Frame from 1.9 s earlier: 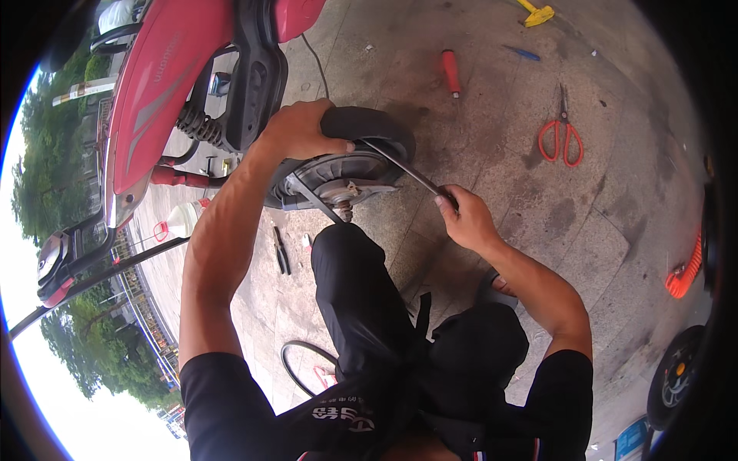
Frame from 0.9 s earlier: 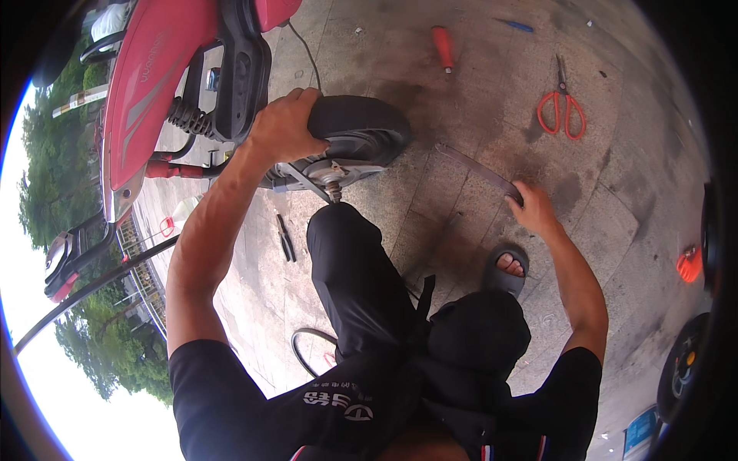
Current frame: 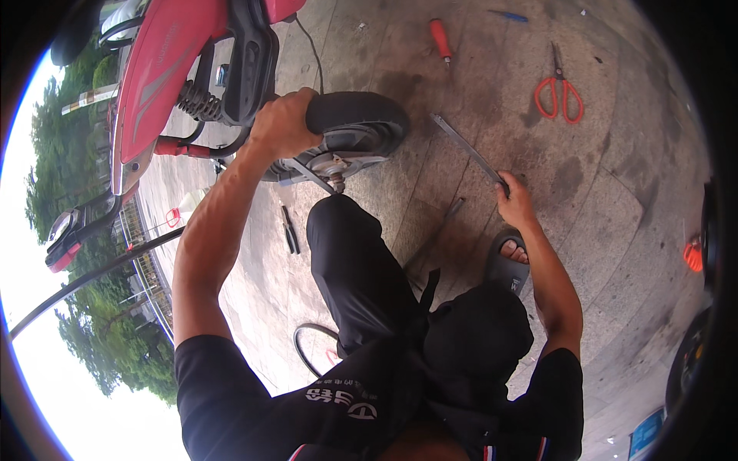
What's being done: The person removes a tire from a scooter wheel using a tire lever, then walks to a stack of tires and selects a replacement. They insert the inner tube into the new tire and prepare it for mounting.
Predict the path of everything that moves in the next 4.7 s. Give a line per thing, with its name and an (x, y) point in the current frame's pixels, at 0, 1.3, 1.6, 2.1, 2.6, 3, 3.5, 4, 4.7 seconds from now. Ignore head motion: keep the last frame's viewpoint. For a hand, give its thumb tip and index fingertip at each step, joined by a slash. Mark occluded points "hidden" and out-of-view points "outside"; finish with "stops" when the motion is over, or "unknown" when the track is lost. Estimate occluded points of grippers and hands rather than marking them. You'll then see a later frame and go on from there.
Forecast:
worn black scooter tire: (353, 112) (332, 143) (333, 141) (339, 150) (335, 132) (348, 94) (347, 108) (327, 112) (304, 116)
long flat steel tire lever: (468, 150) (357, 69) (339, 80) (338, 89) (316, 76) (318, 38) (325, 92) (333, 92) (356, 74)
short flat steel tire lever: (311, 176) (311, 176) (311, 176) (311, 176) (311, 176) (311, 176) (311, 176) (311, 176) (340, 220)
left hand: (313, 135)/(310, 106) (292, 159)/(288, 126) (293, 156)/(286, 122) (305, 172)/(295, 131) (292, 147)/(287, 117) (294, 118)/(291, 106) (299, 116)/(296, 110) (303, 133)/(271, 104) (350, 246)/(347, 247)
right hand: (496, 184)/(496, 172) (352, 58)/(362, 35) (329, 70)/(338, 51) (327, 77)/(328, 58) (308, 65)/(306, 36) outside/(293, 10) (334, 79)/(338, 71) (352, 91)/(351, 77) (372, 61)/(374, 49)

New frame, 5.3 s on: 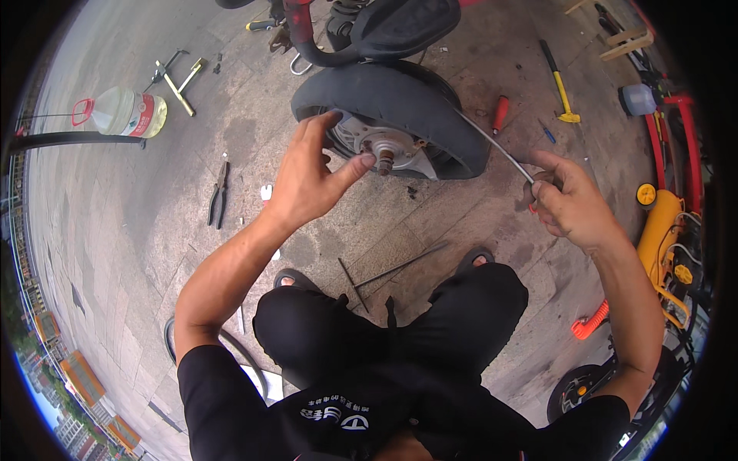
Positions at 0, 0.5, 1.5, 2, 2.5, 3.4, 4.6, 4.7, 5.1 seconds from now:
worn black scooter tire: (392, 101) (410, 128) (408, 151) (413, 156) (410, 145) (413, 147) (413, 144) (413, 145) (426, 137)
long flat steel tire lever: (498, 148) (460, 166) (519, 140) (486, 172) (449, 161) (476, 158) (447, 164) (449, 163) (516, 192)
left hand: (369, 165)/(335, 117) (390, 136)/(419, 87) (385, 157)/(404, 121) (394, 164)/(417, 113) (391, 142)/(401, 115) (393, 150)/(403, 114) (380, 154)/(392, 116) (381, 154)/(393, 116) (386, 146)/(396, 105)
right hand: (535, 189)/(522, 157) (477, 216)/(477, 175) (568, 151)/(545, 139) (527, 220)/(509, 190) (449, 217)/(453, 185) (497, 198)/(488, 173) (443, 217)/(451, 181) (446, 216)/(453, 178) (530, 233)/(531, 221)

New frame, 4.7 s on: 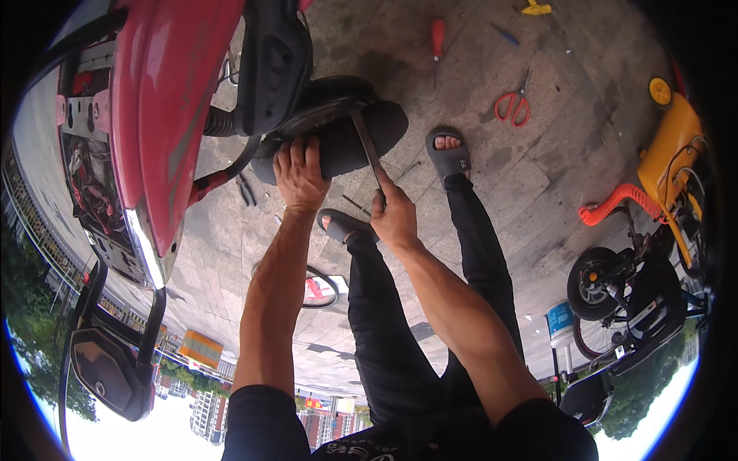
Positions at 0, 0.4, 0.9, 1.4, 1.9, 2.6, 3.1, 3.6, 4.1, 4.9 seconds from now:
worn black scooter tire: (340, 144) (344, 141) (346, 162) (360, 175) (358, 206) (364, 203) (364, 205) (358, 214) (356, 214) (344, 223)
scooter wheel rim with hub motor: (326, 101) (326, 101) (329, 122) (315, 143) (318, 164) (314, 167) (317, 168) (317, 171) (317, 166) (315, 173)
long flat steel tire lever: (370, 152) (465, 122) (489, 94) stops
left hand: (321, 160)/(314, 134) (320, 157)/(310, 131) (333, 177)/(327, 148) (352, 189)/(347, 166) (326, 203)/(307, 217) (326, 200)/(323, 194) (323, 199)/(322, 199) (384, 189)/(382, 185) (386, 185)/(376, 190) (344, 221)/(296, 220)
right hand: (378, 193)/(378, 161) (481, 164)/(485, 147) (383, 118)/(374, 83) (341, 136)/(322, 118) (353, 174)/(322, 150) (351, 171)/(317, 150) (353, 170)/(320, 150) (352, 187)/(319, 164) (348, 183)/(317, 164) (339, 191)/(312, 171)

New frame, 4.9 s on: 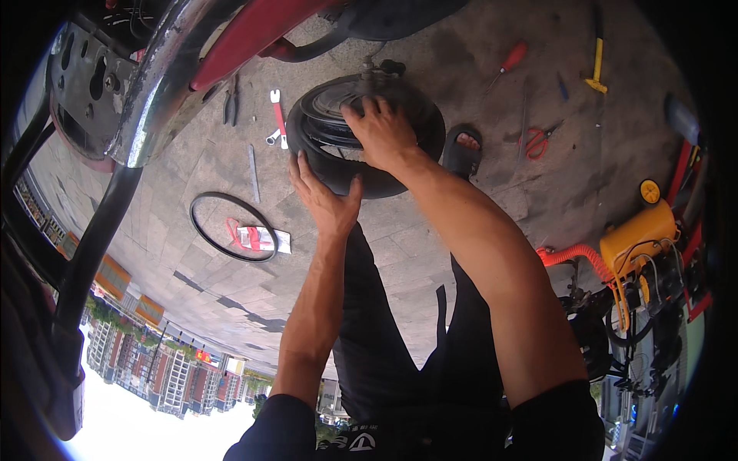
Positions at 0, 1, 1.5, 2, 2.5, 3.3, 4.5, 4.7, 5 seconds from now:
worn black scooter tire: (360, 176) (373, 160) (375, 158) (367, 162) (363, 185) (376, 195) (289, 182) (230, 176) (142, 167)
scooter wheel rim with hub motor: (344, 111) (402, 95) (406, 93) (393, 85) (393, 77) (401, 71) (378, 78) stops
left hand: (358, 175)/(306, 152) (403, 104)/(406, 80) (399, 104)/(406, 78) (378, 100)/(386, 68) (369, 94)/(370, 56) (378, 89)/(376, 54) (298, 335)/(296, 329) (289, 351)/(292, 348) (262, 352)/(268, 349)
right hand: (364, 140)/(346, 107) (415, 123)/(416, 122) (417, 119)/(416, 123) (413, 120)/(408, 116) (406, 141)/(408, 130) (417, 169)/(426, 164) (330, 182)/(345, 178) (254, 170)/(275, 164) (147, 159)/(163, 153)

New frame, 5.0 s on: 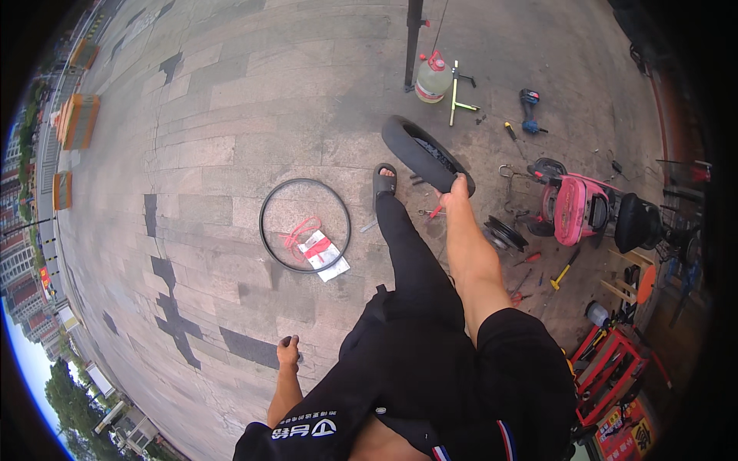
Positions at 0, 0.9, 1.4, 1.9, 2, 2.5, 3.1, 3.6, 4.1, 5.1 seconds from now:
worn black scooter tire: (427, 157) outside outside outside outside outside (601, 9) (620, 13) stops
left hand: (296, 335)/(291, 337) (198, 123)/(198, 133) outside/(247, 4) outside outside outside unknown
right hand: (459, 172)/(450, 174) (406, 3)/(398, 1) outside outside outside (534, 3)/(529, 5) (598, 19)/(593, 18) (623, 24)/(619, 23) (626, 23)/(622, 23) (629, 28)/(626, 30)

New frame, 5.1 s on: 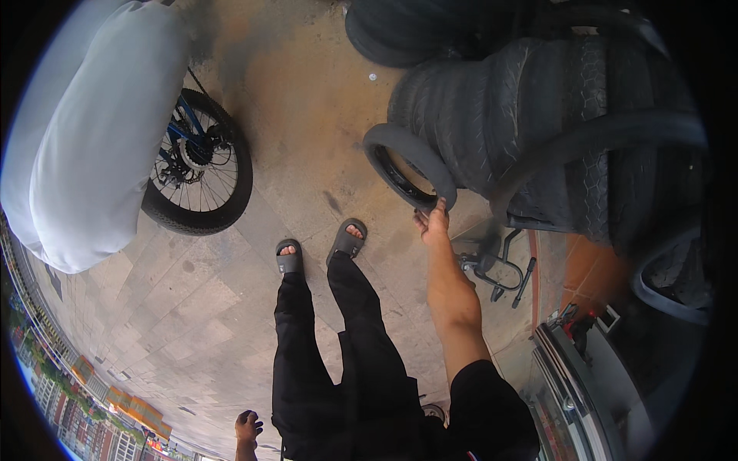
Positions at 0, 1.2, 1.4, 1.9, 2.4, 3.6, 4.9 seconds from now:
left hand: (254, 414)/(252, 411) (230, 242)/(235, 248) (243, 237)/(245, 244) (251, 217)/(256, 211) (255, 120)/(263, 117) (247, 99)/(258, 100) outside
right hand: (442, 196)/(432, 204) (396, 250)/(404, 240) (403, 257)/(411, 247) (434, 237)/(440, 233) (478, 196)/(477, 197) (429, 257)/(426, 255) outside

